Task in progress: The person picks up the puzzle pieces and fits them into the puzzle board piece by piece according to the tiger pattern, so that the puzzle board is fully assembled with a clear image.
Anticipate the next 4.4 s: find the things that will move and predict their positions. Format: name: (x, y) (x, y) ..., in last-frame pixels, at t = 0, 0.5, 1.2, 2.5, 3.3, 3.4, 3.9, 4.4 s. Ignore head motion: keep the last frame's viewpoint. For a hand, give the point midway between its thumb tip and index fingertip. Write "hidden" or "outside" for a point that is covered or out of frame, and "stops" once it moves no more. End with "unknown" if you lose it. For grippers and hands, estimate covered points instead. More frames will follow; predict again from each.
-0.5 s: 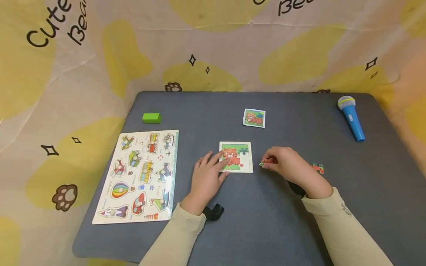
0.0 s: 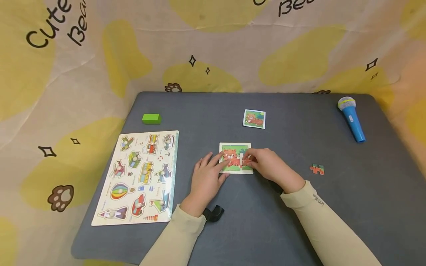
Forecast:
orange and teal puzzle piece: (317, 169) (317, 169) (317, 169) (255, 155) (244, 156) (245, 158) hidden hidden
right hand: (242, 164) (240, 164) (275, 161) (251, 156) (239, 156) (239, 158) (241, 163) (243, 164)

